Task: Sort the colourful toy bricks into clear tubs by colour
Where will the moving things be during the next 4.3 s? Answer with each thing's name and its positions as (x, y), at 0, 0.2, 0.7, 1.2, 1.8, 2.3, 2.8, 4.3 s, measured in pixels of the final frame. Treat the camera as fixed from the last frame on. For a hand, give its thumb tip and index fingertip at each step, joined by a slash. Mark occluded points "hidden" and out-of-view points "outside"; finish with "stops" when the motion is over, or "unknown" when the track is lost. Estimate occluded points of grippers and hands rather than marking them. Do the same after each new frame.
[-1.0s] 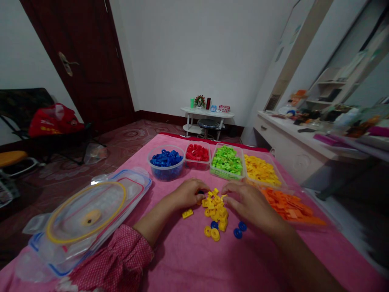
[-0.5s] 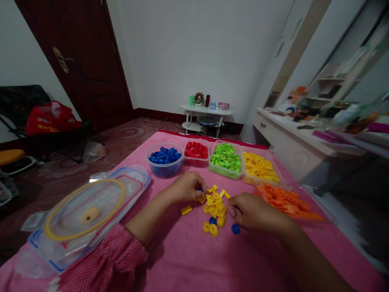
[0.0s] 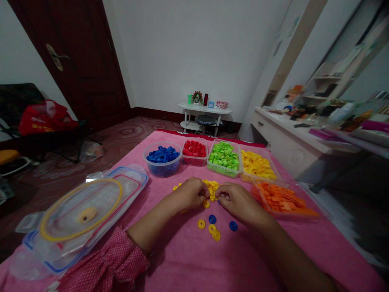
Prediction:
blue toy disc: (233, 225) (233, 225) (233, 225) (233, 225) (226, 208) hidden hidden hidden
blue toy disc: (212, 219) (213, 219) (216, 191) hidden hidden hidden hidden hidden
left hand: (203, 199)/(209, 201) (209, 219)/(219, 222) (218, 185)/(223, 189) (186, 141)/(190, 142) (220, 179)/(221, 189) (191, 150)/(192, 147) (209, 191)/(212, 182) (210, 190)/(210, 191)
right hand: (224, 199)/(217, 199) (237, 211)/(232, 217) (226, 183)/(221, 182) (226, 194)/(221, 195) (230, 211)/(227, 210) (219, 186)/(214, 185) (217, 193)/(209, 185) (215, 184)/(214, 185)

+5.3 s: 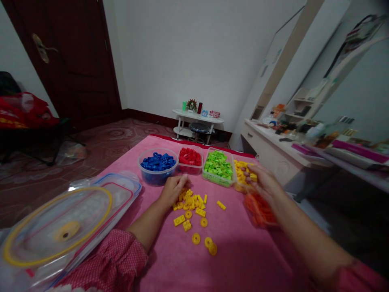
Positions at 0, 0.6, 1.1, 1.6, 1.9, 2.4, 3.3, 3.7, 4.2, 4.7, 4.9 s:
handful of yellow toy bricks: hidden hidden hidden (215, 206) (226, 202) (224, 197) (252, 166) hidden hidden hidden hidden
handful of yellow toy bricks: hidden hidden hidden hidden hidden hidden hidden hidden (209, 183) (208, 182) (241, 166)
left hand: (188, 175)/(192, 184) (183, 171)/(190, 181) (196, 182)/(201, 187) (199, 194)/(202, 191) (200, 212)/(204, 194) (202, 196)/(203, 192) (198, 188)/(199, 191) (196, 196)/(199, 189) (202, 184)/(202, 179) (205, 181)/(203, 176) (194, 177)/(194, 180)

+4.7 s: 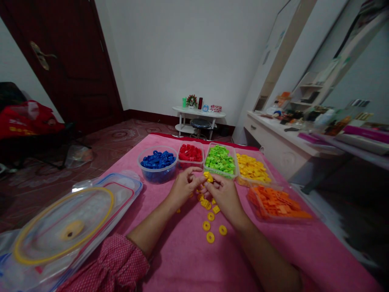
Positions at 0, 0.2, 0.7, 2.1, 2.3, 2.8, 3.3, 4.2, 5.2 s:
handful of yellow toy bricks: (208, 177) (242, 159) hidden hidden hidden hidden hidden hidden hidden
handful of yellow toy bricks: hidden hidden hidden (205, 181) (208, 187) (249, 163) hidden hidden hidden
handful of yellow toy bricks: hidden hidden hidden hidden hidden hidden hidden (193, 204) (203, 183)
left hand: (204, 176)/(202, 172) (193, 173)/(194, 176) (191, 192)/(193, 189) (207, 177)/(207, 179) (208, 179)/(204, 176) (191, 185)/(188, 183) (179, 215)/(188, 187) (180, 199)/(180, 190) (186, 188)/(187, 190)
right hand: (204, 181)/(202, 177) (237, 162)/(236, 160) (218, 181)/(212, 174) (205, 186)/(209, 180) (201, 187)/(203, 179) (246, 154)/(249, 151) (226, 253)/(214, 207) (193, 206)/(187, 199) (203, 185)/(204, 180)

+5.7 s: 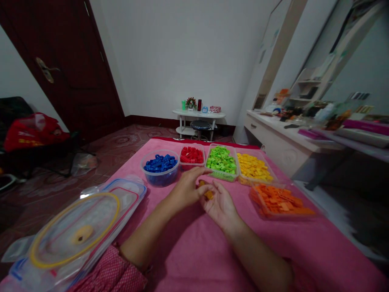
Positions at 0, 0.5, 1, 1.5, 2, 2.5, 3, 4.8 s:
handful of yellow toy bricks: (207, 192) (255, 157) hidden hidden hidden hidden hidden hidden
left hand: (208, 185)/(213, 173) (200, 187)/(202, 182) (203, 199)/(205, 192) (207, 194)/(206, 193) (190, 182)/(192, 181) (195, 208)/(195, 186) (196, 195)/(195, 196) (216, 217)/(214, 189)
right hand: (211, 182)/(206, 180) (262, 139)/(253, 143) (214, 194)/(212, 190) (217, 190)/(214, 191) (216, 210)/(213, 197) (218, 199)/(212, 198) (215, 210)/(209, 210) (218, 187)/(217, 176)

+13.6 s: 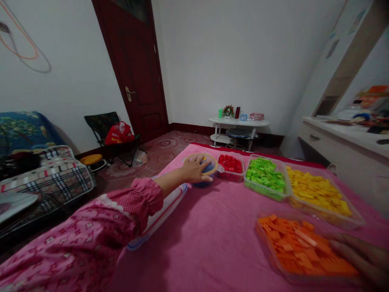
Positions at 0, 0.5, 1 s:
small clear rectangular lid: hidden (152, 203) (154, 179)
left hand: (213, 180)/(211, 161) (165, 222)/(162, 218) (142, 186)/(144, 191)

